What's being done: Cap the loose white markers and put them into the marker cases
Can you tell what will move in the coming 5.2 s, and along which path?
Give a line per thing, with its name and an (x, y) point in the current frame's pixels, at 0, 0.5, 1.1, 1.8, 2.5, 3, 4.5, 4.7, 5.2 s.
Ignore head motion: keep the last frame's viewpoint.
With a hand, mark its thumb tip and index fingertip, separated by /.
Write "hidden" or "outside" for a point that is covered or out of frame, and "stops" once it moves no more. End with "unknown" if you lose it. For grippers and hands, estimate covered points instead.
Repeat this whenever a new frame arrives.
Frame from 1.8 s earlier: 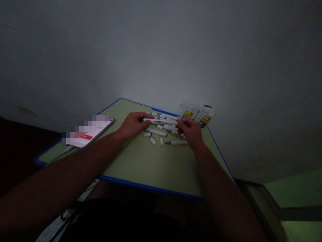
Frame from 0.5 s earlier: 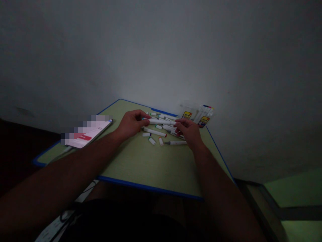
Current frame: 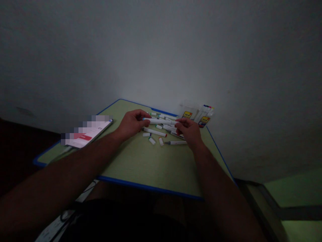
white marker with light blue ends: (160, 122) (162, 121) (163, 120) (166, 120) (167, 119) (187, 115) (202, 115) stops
left hand: (150, 122)/(150, 118) (150, 122)/(150, 118) (150, 124)/(149, 120) (150, 124)/(150, 120) (150, 123)/(151, 119) (149, 127)/(152, 124) stops
right hand: (175, 123)/(176, 122) (176, 124)/(178, 120) (177, 122)/(179, 119) (180, 121)/(184, 118) (181, 118)/(185, 119) (201, 113)/(205, 114) (213, 106)/(214, 105) (209, 108)/(210, 108) unknown

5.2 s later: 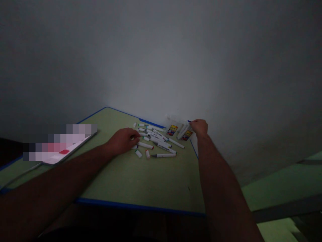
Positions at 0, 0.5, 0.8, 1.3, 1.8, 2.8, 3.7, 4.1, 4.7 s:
white marker cap with green tip: (146, 138) (146, 138) (146, 138) (146, 138) (146, 138) (146, 138) (146, 138) (144, 136) (140, 132)
left hand: (138, 139)/(139, 139) (138, 139)/(139, 139) (138, 139)/(139, 139) (139, 139)/(139, 139) (132, 134)/(134, 133) (131, 133)/(134, 133) (142, 132)/(144, 133) (144, 139)/(146, 140) (138, 134)/(138, 133)

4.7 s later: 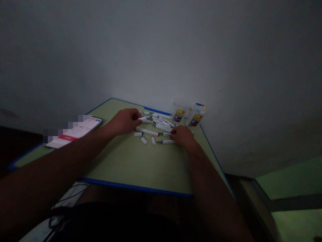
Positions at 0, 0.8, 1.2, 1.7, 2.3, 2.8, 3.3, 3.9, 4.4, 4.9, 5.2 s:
white marker with green end: (171, 134) (166, 125) (167, 128) (169, 125) (168, 125) (168, 126) (164, 125) (160, 125) (160, 126) stops
white marker cap with green tip: (142, 119) (136, 117) (137, 118) (138, 117) (138, 117) (139, 117) (137, 115) (135, 115) (137, 116) (139, 118) (140, 118)
right hand: (172, 136)/(171, 135) (170, 128)/(170, 127) (167, 125)/(168, 123) (171, 120)/(170, 119) (170, 121)/(168, 118) (168, 121)/(168, 118) (165, 124)/(164, 122) (161, 128)/(161, 125) (160, 129)/(160, 126) (160, 132)/(159, 128) (161, 132)/(159, 127)

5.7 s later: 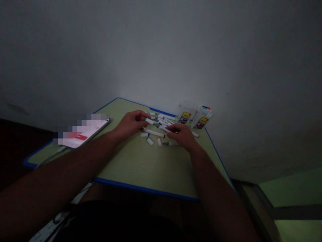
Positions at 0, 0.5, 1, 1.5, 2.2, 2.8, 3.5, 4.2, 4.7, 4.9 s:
white marker with green end: (169, 130) (168, 132) (167, 132) (167, 132) (166, 130) (166, 131) (163, 130) (160, 122) stops
white marker cap with green tip: (149, 121) (151, 123) (151, 124) (152, 124) (151, 125) (151, 126) (149, 127) (142, 120) stops
left hand: (150, 124)/(150, 119) (149, 126)/(151, 121) (150, 128)/(152, 122) (151, 128)/(152, 122) (152, 128)/(152, 124) (152, 128)/(152, 126) (154, 129)/(153, 128) (150, 120)/(147, 124) stops
right hand: (168, 134)/(165, 129) (168, 135)/(164, 129) (167, 136)/(164, 130) (167, 135)/(164, 129) (167, 134)/(165, 128) (166, 134)/(165, 129) (165, 132)/(166, 130) (172, 124)/(173, 123) (170, 126)/(171, 126) (170, 127)/(171, 127)

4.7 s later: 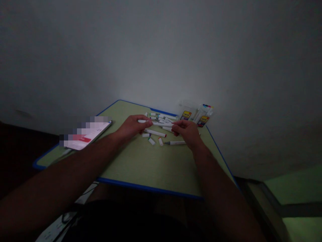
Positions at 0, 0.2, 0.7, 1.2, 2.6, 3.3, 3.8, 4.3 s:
white marker with green end: (159, 124) (160, 124) (159, 124) (159, 125) (168, 128) (177, 121) (171, 121) (172, 120)
white marker cap with green tip: (142, 121) (142, 121) (142, 121) (142, 121) (157, 123) (162, 128) (156, 125) (156, 123)
left hand: (153, 123)/(151, 124) (152, 122)/(150, 124) (152, 123)/(149, 124) (152, 123)/(149, 124) (159, 125)/(157, 121) (158, 129)/(159, 124) (156, 128)/(156, 124) (154, 127)/(155, 122)
right hand: (171, 126)/(172, 126) (170, 127)/(172, 127) (170, 128)/(172, 127) (170, 128)/(171, 127) (164, 130)/(164, 125) (177, 118)/(182, 115) (177, 118)/(179, 117) (182, 116)/(183, 116)

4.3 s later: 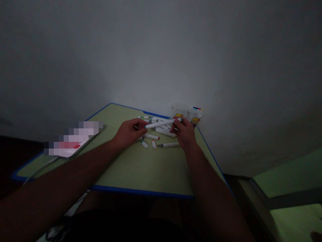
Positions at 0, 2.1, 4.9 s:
left hand: (147, 130)/(148, 125) (146, 134)/(147, 132) (144, 133)/(146, 132)

